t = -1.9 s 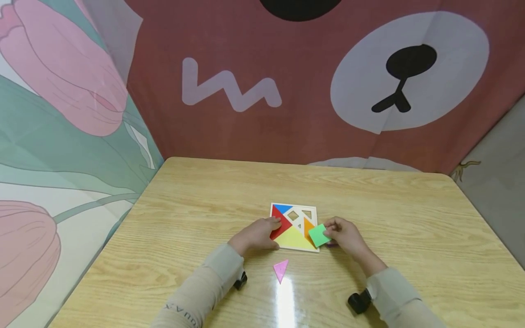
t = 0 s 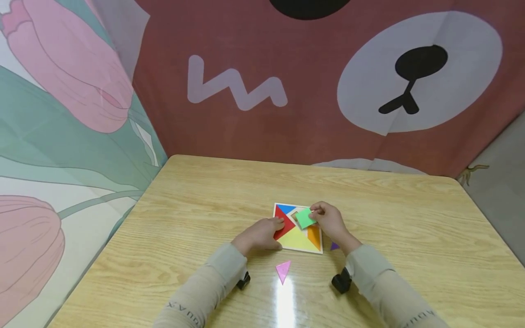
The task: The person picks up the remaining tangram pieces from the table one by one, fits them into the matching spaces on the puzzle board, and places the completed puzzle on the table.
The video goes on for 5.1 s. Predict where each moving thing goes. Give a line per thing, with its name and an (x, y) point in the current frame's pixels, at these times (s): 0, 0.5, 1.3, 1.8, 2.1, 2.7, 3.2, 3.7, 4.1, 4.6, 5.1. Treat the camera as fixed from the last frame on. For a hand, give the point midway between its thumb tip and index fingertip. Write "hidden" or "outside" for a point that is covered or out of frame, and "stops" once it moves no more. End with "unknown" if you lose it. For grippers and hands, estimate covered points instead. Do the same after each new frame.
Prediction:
right hand: (313, 213) (311, 211) (307, 210) (305, 210) (303, 210) (299, 215) (299, 214) (298, 214) (297, 224) (296, 239) (293, 258)

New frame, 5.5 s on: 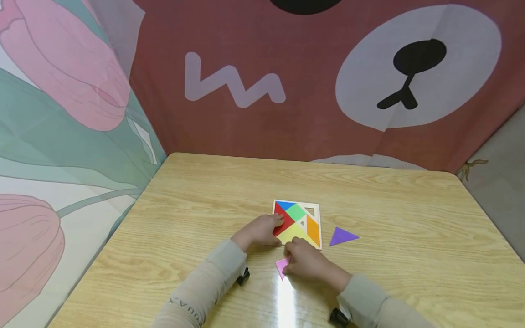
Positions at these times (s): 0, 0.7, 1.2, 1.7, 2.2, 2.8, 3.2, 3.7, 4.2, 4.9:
pink triangle tangram piece: (282, 267) (281, 267) (284, 269) (282, 270) (289, 258) (299, 247) (305, 235) (306, 226) stops
right hand: (287, 267) (283, 271) (288, 267) (285, 265) (292, 253) (303, 243) (308, 232) (312, 222) (312, 217) (309, 218)

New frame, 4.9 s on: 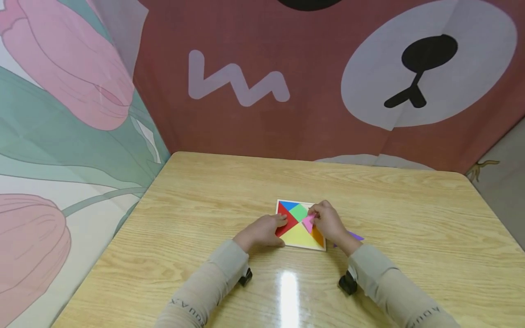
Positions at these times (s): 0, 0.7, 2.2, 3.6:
right hand: (313, 219) (310, 219) (311, 224) (331, 232)

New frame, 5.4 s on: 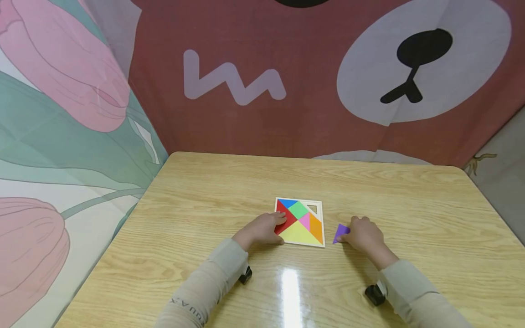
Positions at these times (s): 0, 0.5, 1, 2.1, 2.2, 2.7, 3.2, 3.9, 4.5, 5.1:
purple triangle tangram piece: (342, 232) (343, 233) (344, 233) (340, 229) (339, 228) (340, 218) (337, 215) (325, 209) (317, 206) (319, 203)
right hand: (348, 234) (345, 236) (345, 235) (347, 226) (347, 225) (346, 218) (342, 215) (331, 211) (326, 206) (324, 199)

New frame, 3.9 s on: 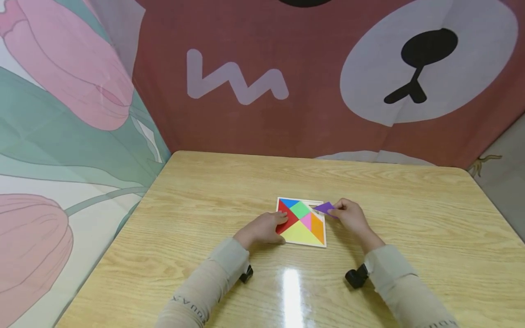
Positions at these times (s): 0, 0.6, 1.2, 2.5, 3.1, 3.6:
purple triangle tangram piece: (326, 209) (320, 206) (319, 203) (315, 207) stops
right hand: (333, 211) (328, 206) (326, 199) (320, 203) stops

